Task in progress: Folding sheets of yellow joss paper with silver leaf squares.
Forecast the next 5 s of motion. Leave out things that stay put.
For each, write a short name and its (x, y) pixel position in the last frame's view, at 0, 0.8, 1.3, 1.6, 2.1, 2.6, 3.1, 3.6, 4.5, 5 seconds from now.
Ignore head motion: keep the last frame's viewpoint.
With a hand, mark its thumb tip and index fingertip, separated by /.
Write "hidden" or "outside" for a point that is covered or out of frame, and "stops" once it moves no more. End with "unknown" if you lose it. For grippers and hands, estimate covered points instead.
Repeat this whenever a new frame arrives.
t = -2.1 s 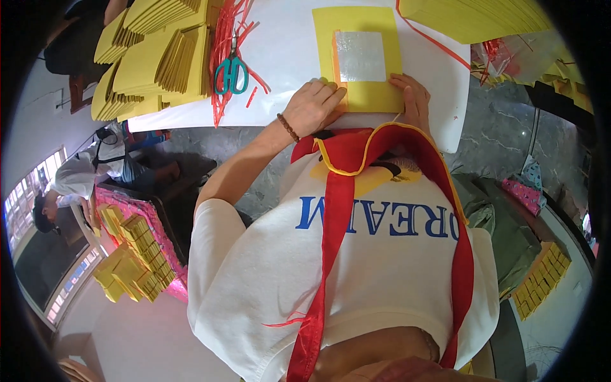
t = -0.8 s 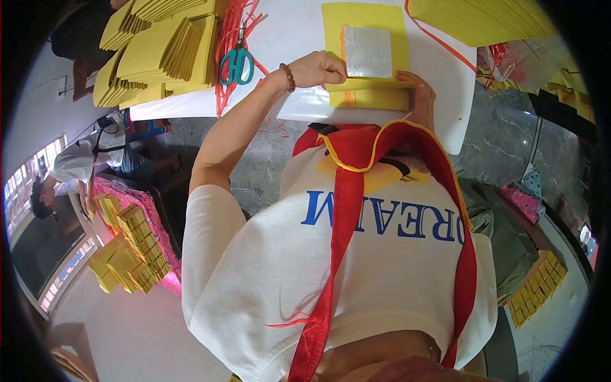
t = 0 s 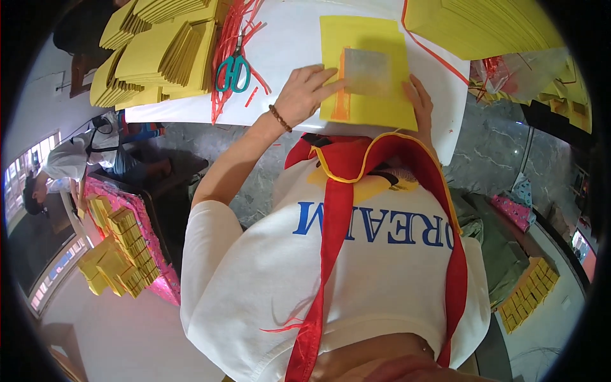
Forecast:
yellow joss paper sheets: (368, 76) (363, 70) (363, 70) (364, 72) (368, 73) (366, 65) outside outside outside hidden
left hand: (320, 92)/(343, 80) (332, 70)/(322, 77) (322, 61)/(315, 53) (376, 90)/(377, 62) (368, 96)/(376, 64) (365, 87)/(378, 71) outside outside (316, 66)/(306, 45) (333, 118)/(337, 94)
right hand: (395, 103)/(402, 89) (392, 88)/(397, 78) (390, 84)/(397, 74) (390, 83)/(396, 73) (366, 117)/(381, 89) (417, 98)/(415, 82) (412, 102)/(414, 90) (411, 104)/(413, 92) (394, 80)/(394, 66) (381, 93)/(379, 87)

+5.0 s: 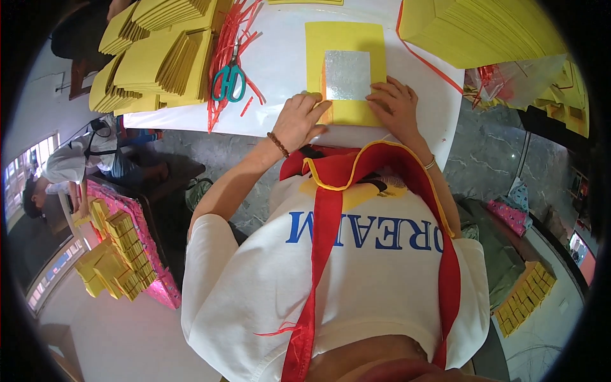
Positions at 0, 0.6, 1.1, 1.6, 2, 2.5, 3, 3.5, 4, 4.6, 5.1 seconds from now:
yellow joss paper sheets: (347, 73) (345, 67) (345, 65) (349, 76) (348, 78) (348, 78) (350, 78) (349, 81) (345, 78) outside outside
left hand: (325, 129)/(330, 106) (315, 97)/(316, 98) (315, 94)/(317, 97) (305, 93)/(322, 79) (315, 115)/(320, 105) (319, 84)/(308, 88) (322, 76)/(309, 60) (361, 97)/(358, 73) (350, 103)/(359, 80) outside outside
right hand: (373, 103)/(372, 98) (393, 89)/(376, 85) (381, 96)/(379, 83) (377, 102)/(377, 86) (376, 119)/(374, 106) (377, 93)/(381, 77) (377, 92)/(382, 78) (372, 103)/(380, 83) (375, 111)/(378, 90) (403, 98)/(400, 86) (401, 99)/(397, 90)

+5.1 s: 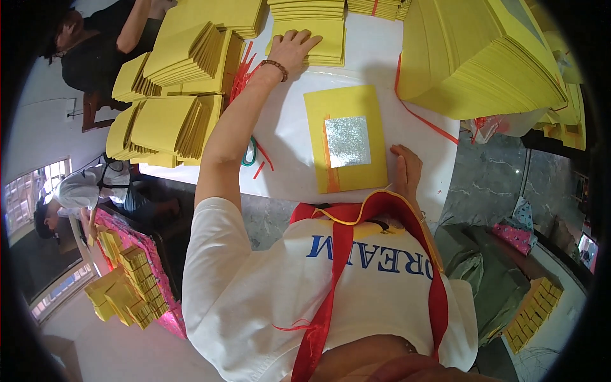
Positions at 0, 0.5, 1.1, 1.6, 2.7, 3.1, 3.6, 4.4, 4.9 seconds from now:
left hand: (302, 55)/(318, 38) (300, 61)/(316, 32) (313, 158)/(304, 133) (329, 182)/(331, 164) (325, 167)/(330, 152) (315, 164)/(331, 155) (321, 158)/(319, 158) (317, 144)/(310, 141) (360, 160)/(359, 135)
right hand: (399, 158)/(396, 148) (397, 156)/(393, 147) (386, 152)/(388, 140) (383, 162)/(382, 152) (379, 160)/(382, 148) (382, 166)/(385, 152) (374, 157)/(378, 147) (370, 149)/(375, 135) (369, 151)/(374, 136)

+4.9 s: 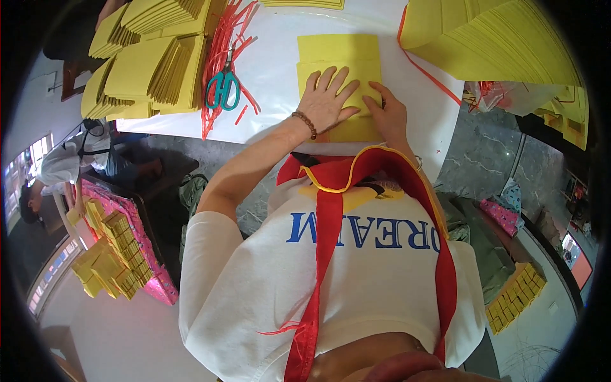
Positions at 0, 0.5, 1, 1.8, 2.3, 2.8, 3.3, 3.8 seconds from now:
yellow joss paper sheets: (340, 89) (341, 89) (323, 32) outside outside stops
left hand: (355, 108)/(356, 81) (347, 119)/(354, 92) (321, 49)/(340, 38) (301, 3)/outside outside (313, 96)/(286, 73) (321, 84)/(318, 68) (317, 82)/(308, 63)
right hand: (366, 99)/(373, 84) (349, 131)/(360, 98) (397, 111)/(404, 90) (382, 113)/(385, 97) (380, 114)/(383, 100) (389, 100)/(392, 85) (389, 96)/(393, 80) (373, 91)/(381, 73)

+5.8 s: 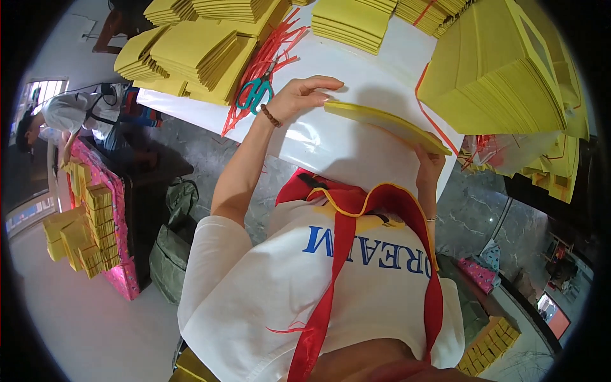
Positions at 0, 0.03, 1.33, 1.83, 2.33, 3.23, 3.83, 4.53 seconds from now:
stack of yellow joss paper with silver squares: (387, 122) (387, 122) (386, 115) (384, 113) (368, 124) (373, 101) (362, 108) (366, 114)
left hand: (327, 99)/(340, 86) (325, 100)/(338, 86) (328, 91)/(336, 77) (344, 106)/(345, 95) (347, 114)/(350, 109) (335, 99)/(337, 85) (378, 114)/(374, 115) (365, 106)/(365, 113)
right hand: (415, 146)/(424, 132) (416, 146)/(424, 132) (414, 144)/(424, 130) (410, 142)/(418, 128) (393, 159)/(398, 123) (398, 113)/(390, 106) (377, 128)/(376, 120) (393, 124)/(381, 118)

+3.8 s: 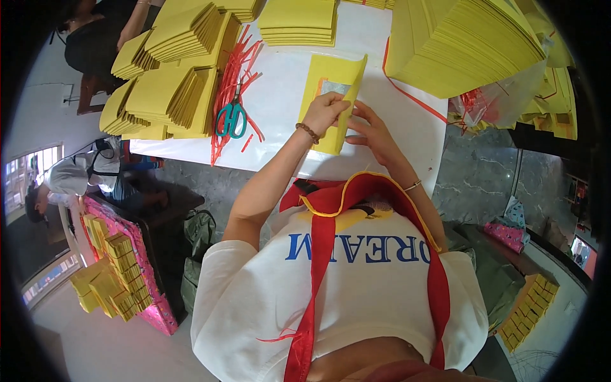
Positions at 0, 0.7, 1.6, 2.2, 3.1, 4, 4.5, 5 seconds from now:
stack of yellow joss paper with silver squares: (333, 102) (341, 107) (342, 105) (341, 108) (341, 106) (339, 103) (335, 118) (346, 91)
left hand: (351, 103)/(349, 105) (337, 99)/(339, 106) (323, 98)/(328, 99) (331, 99)/(334, 102) (334, 99)/(338, 99) (335, 111)/(337, 103) (335, 103)/(361, 82) (340, 107)/(337, 83)
right hand: (352, 118)/(351, 110) (370, 108)/(358, 106) (366, 113)/(358, 109) (375, 106)/(359, 105) (366, 111)/(358, 107) (363, 109)/(356, 102) (353, 125)/(349, 113) (380, 96)/(370, 85)

